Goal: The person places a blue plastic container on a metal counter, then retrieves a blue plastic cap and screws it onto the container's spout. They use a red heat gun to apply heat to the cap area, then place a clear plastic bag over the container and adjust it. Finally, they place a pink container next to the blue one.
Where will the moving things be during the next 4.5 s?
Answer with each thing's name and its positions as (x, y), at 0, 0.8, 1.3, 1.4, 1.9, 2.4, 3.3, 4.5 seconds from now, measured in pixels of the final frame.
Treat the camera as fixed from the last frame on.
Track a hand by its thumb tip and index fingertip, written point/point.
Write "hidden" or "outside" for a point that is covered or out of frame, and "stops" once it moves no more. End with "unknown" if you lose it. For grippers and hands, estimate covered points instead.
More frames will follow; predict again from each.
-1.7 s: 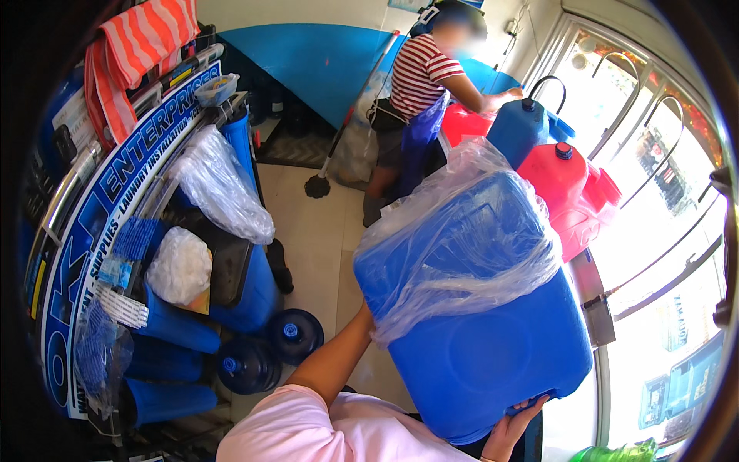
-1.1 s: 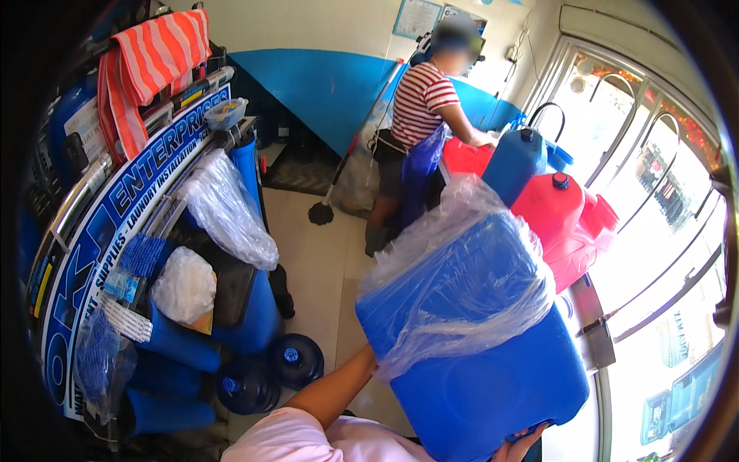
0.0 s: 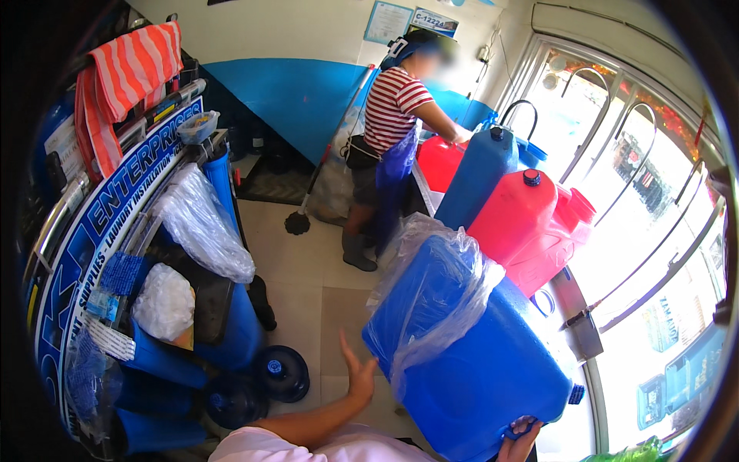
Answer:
blue plastic water container: (471, 346) (468, 352) (468, 356) (467, 356) (472, 363) (473, 341) (470, 341) (509, 332)
clear plastic bag: (433, 295) (418, 293) (407, 313) (408, 318) (410, 321) (433, 294) (451, 293) hidden
left hand: (370, 350)/(347, 329) (425, 334)/(419, 287) (457, 256)/(458, 252) (468, 260)/(464, 261) (516, 281)/(513, 266) (335, 298)/(348, 262) (373, 302)/(389, 301) (417, 399)/(426, 402)
right hand: (539, 419)/(527, 421) (506, 432)/(514, 413) (524, 408)/(520, 415) (524, 406)/(519, 414) (532, 417)/(526, 426) (548, 403)/(535, 412) (531, 409)/(516, 402) (628, 353)/(622, 337)

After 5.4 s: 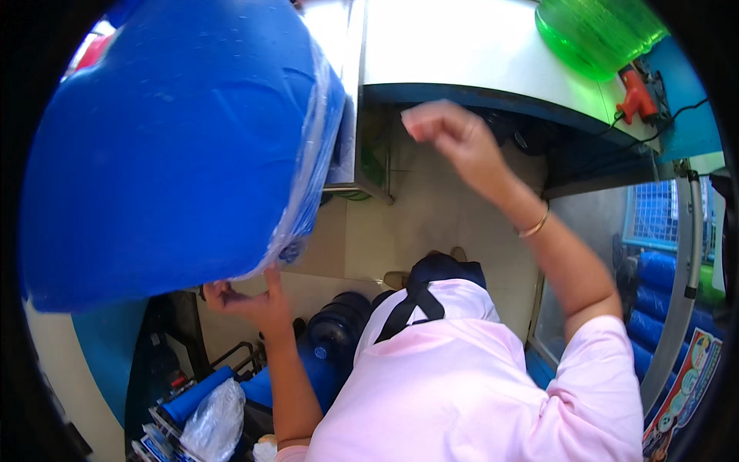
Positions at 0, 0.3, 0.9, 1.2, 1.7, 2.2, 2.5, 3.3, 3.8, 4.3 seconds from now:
blue plastic water container: (185, 156) (187, 158) (183, 155) (185, 148) (165, 129) (175, 145) (180, 186) (107, 267) (146, 240) (164, 210)
clear plastic bag: (309, 162) (306, 167) (314, 163) (312, 156) (277, 174) (298, 102) (312, 107) (227, 38) (258, 104) (283, 94)
left hand: (267, 262)/(213, 277) (254, 277)/(210, 278) (263, 316)/(242, 325) (264, 293)/(247, 299) (222, 307)/(214, 318) (89, 69)/(76, 84) unknown
right hand: (428, 141)/(416, 134) (446, 257)/(447, 258) (460, 162)/(469, 168) (386, 100)/(380, 92) (325, 93)/(311, 94) (331, 46)/(312, 39) (308, 85)/(289, 75) (207, 11)/outside (187, 28)/(163, 47) outside

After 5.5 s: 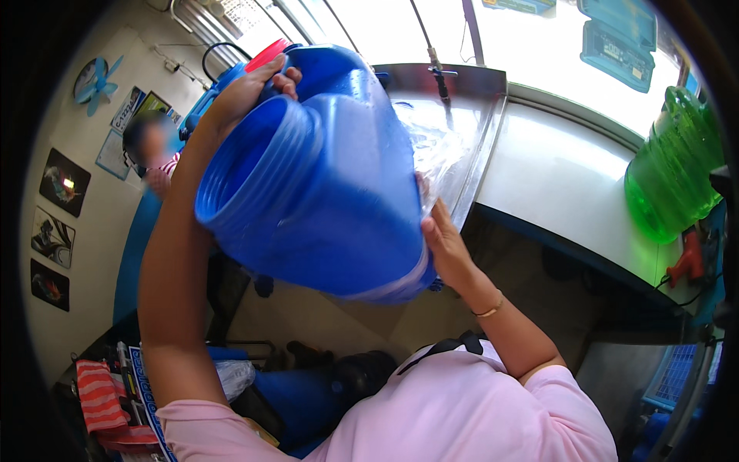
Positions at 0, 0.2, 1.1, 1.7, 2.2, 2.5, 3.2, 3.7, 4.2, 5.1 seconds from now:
blue plastic water container: (335, 191) (354, 189) (337, 185) (297, 203) (319, 169) (331, 159) (343, 166) (344, 170) (321, 186) (353, 177)
clear plastic bag: (416, 243) (399, 281) (378, 269) (340, 258) (395, 218) (389, 196) (409, 207) (376, 186) (368, 209) (423, 207)
left hand: (283, 53)/(293, 73) (299, 44)/(316, 56) (352, 266)/(352, 251) (345, 293)/(279, 285) (360, 278)/(284, 267) (358, 282)/(325, 267) (364, 298)/(344, 263) (218, 320)/(213, 272) (307, 327)/(289, 299) (330, 248)/(301, 248)
right hand: (426, 219)/(416, 183) (405, 270)/(447, 201) (349, 145)/(349, 80) (299, 59)/(300, 48) (395, 89)/(387, 90) (417, 114)/(399, 104) (456, 147)/(430, 126) (415, 53)/(391, 65) (418, 85)/(397, 88) (459, 233)/(448, 199)

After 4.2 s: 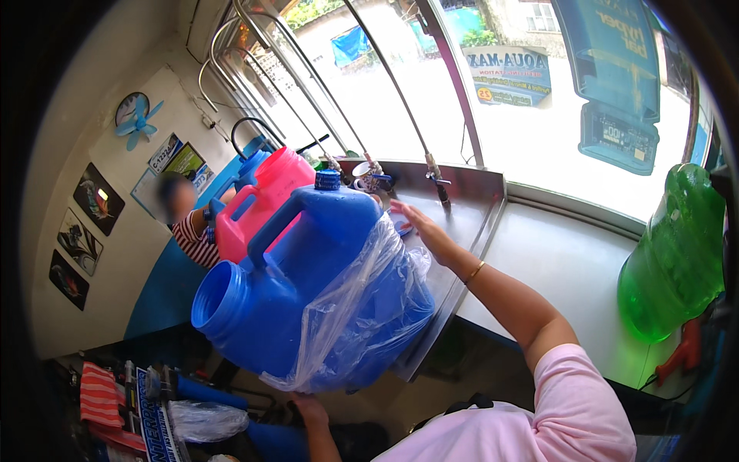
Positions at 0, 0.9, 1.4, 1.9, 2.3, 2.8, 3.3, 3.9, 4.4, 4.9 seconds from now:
blue plastic water container: (318, 289) (345, 285) (356, 262) (382, 239) (391, 240) (375, 248) (377, 249) (331, 263) stops
clear plastic bag: (358, 312) (406, 315) (415, 296) (432, 296) (435, 308) (429, 301) (433, 289) (326, 305) stops
pink plastic water container: (263, 202) (263, 202) (263, 202) (263, 202) (263, 202) (263, 202) (263, 202) (290, 246) (281, 261) (271, 268)
left hand: (292, 400)/(284, 373) (322, 340)/(300, 333) (390, 362)/(346, 345) (386, 347)/(351, 314) (360, 343)/(332, 326) (359, 375)/(346, 368) (342, 345)/(332, 340) (260, 194)/(250, 179) (242, 217)/(245, 195) (222, 237)/(225, 214)
right hand: (404, 206)/(389, 204) (418, 354)/(420, 318) (408, 327)/(430, 292) (473, 238)/(472, 233) (467, 185)/(461, 189) (443, 172)/(447, 174) (455, 178)/(452, 183) (423, 326)/(420, 305) (341, 316)/(354, 297) (336, 319)/(351, 292)

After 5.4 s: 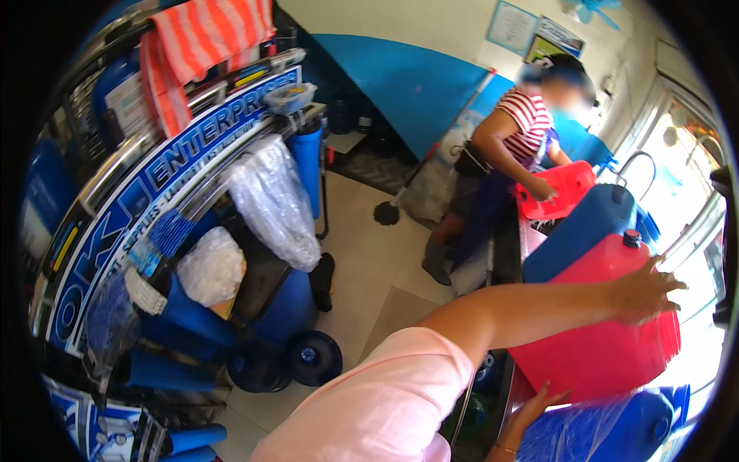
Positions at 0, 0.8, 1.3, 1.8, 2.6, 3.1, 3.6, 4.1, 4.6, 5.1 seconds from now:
pink plastic water container: (595, 329) (595, 329) (595, 329) (595, 329) (595, 329) (595, 329) (584, 317) (586, 320) (425, 299) (377, 270)
clear plastic bag: (275, 202) (268, 207) (256, 214) (259, 218) (247, 219) (246, 219) (248, 217) (255, 217) (238, 210) (238, 210)
left hand: (653, 313)/(667, 306) (244, 190)/(225, 197) (211, 212)/(216, 207) (223, 181)/(205, 165) (200, 196)/(194, 168) (200, 185)/(191, 162) (204, 192)/(192, 171) (220, 190)/(203, 156) (298, 304)/(317, 293) (311, 320)/(338, 318)
right hand: (550, 380)/(569, 384) (463, 381)/(474, 367) (419, 359)/(422, 345) (316, 275)/(321, 282) (301, 262)/(304, 267) (507, 363)/(513, 350) (651, 273)/(650, 269) (628, 279)/(637, 265) (432, 272)/(423, 244) (397, 282)/(379, 244)

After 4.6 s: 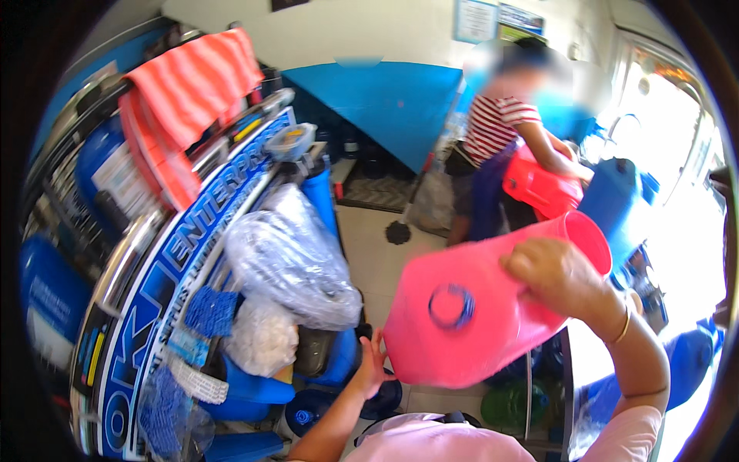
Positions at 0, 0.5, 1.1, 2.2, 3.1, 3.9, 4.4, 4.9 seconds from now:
pink plastic water container: (485, 310) (430, 294) (463, 254) (366, 229) (365, 224) (364, 210) (368, 210) (373, 217)
clear plastic bag: (291, 268) (291, 268) (300, 264) (231, 243) (272, 287) (282, 301) (275, 292) (283, 289)
left hand: (374, 346)/(381, 330) (378, 357)/(402, 347) (257, 253)/(230, 245) (263, 306)/(251, 303) (327, 338)/(318, 349) (333, 343)/(314, 353) (345, 341)/(317, 328) (341, 323)/(321, 332)
right hand: (520, 287)/(512, 267) (492, 304)/(471, 276) (522, 234)/(518, 228) (455, 161)/(445, 168) (431, 129)/(429, 141) (429, 128)/(421, 132) (437, 137)/(436, 147) (446, 144)/(445, 150)

